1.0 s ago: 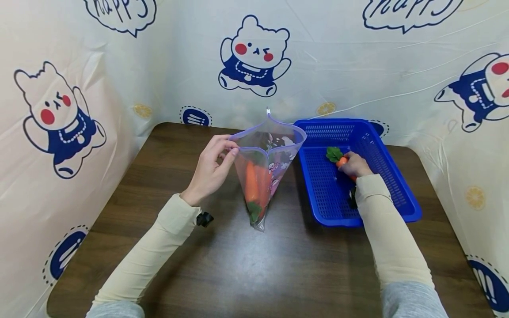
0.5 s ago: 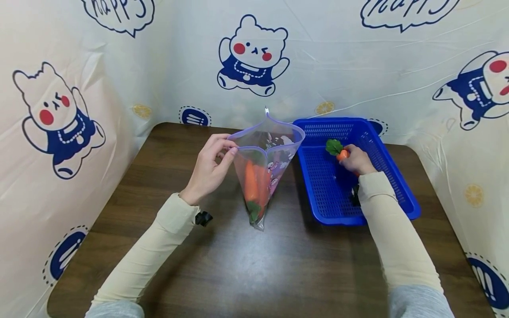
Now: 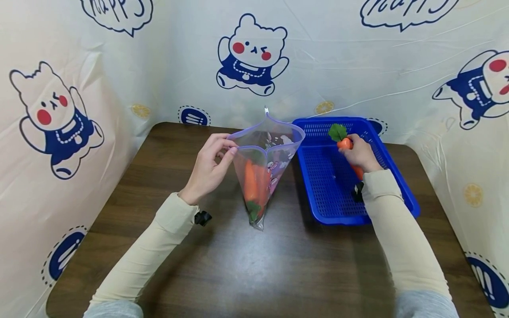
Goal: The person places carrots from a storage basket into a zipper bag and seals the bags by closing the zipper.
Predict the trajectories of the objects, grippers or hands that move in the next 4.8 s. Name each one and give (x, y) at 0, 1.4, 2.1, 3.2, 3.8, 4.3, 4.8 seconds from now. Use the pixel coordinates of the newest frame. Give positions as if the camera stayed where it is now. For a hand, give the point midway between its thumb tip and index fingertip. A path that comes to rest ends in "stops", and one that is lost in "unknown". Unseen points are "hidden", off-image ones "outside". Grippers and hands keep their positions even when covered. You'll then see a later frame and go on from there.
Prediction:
orange toy carrot with green leaves: (351, 155) (345, 107) (342, 87) (293, 97) (279, 117) (269, 131) (258, 172)
right hand: (337, 143) (345, 91) (343, 76) (291, 83) (278, 97) (272, 103) (275, 114)

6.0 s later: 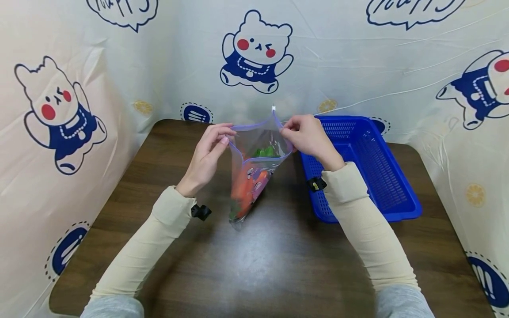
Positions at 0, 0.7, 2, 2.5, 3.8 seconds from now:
clear printed zipper bag with purple seal: (256, 169) (251, 168) (242, 168) (244, 170) (252, 173)
left hand: (224, 136) (218, 154) (192, 141) (188, 139) (241, 146)
right hand: (274, 132) (277, 133) (288, 145) (295, 147) (299, 151)

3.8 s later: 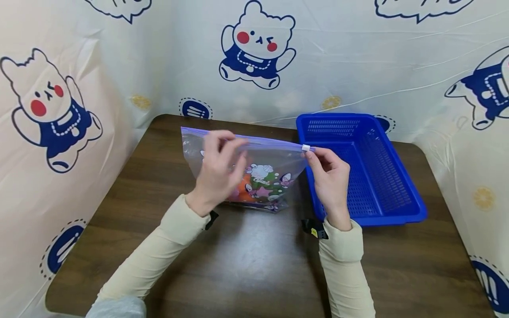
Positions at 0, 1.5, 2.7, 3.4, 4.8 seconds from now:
clear printed zipper bag with purple seal: (251, 173) (241, 171) (239, 171) (239, 172) (245, 172)
left hand: (239, 146) (295, 158) (292, 152) (288, 151) (262, 146)
right hand: (300, 151) (298, 162) (294, 154) (294, 152) (298, 150)

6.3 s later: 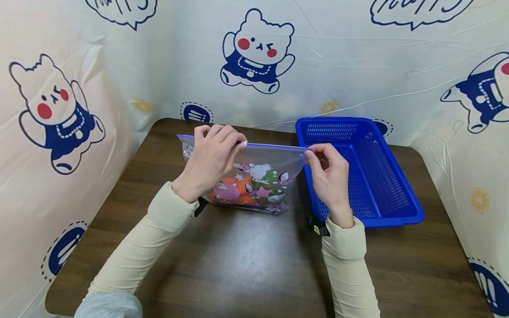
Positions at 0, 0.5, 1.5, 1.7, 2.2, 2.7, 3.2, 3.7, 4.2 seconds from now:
left hand: (237, 145) (232, 148) (200, 141) (194, 140) (186, 140) (202, 171) (198, 180) (190, 179) (194, 179)
right hand: (300, 151) (301, 152) (310, 151) (310, 150) (311, 151) (295, 169) (277, 181) (275, 170) (274, 175)

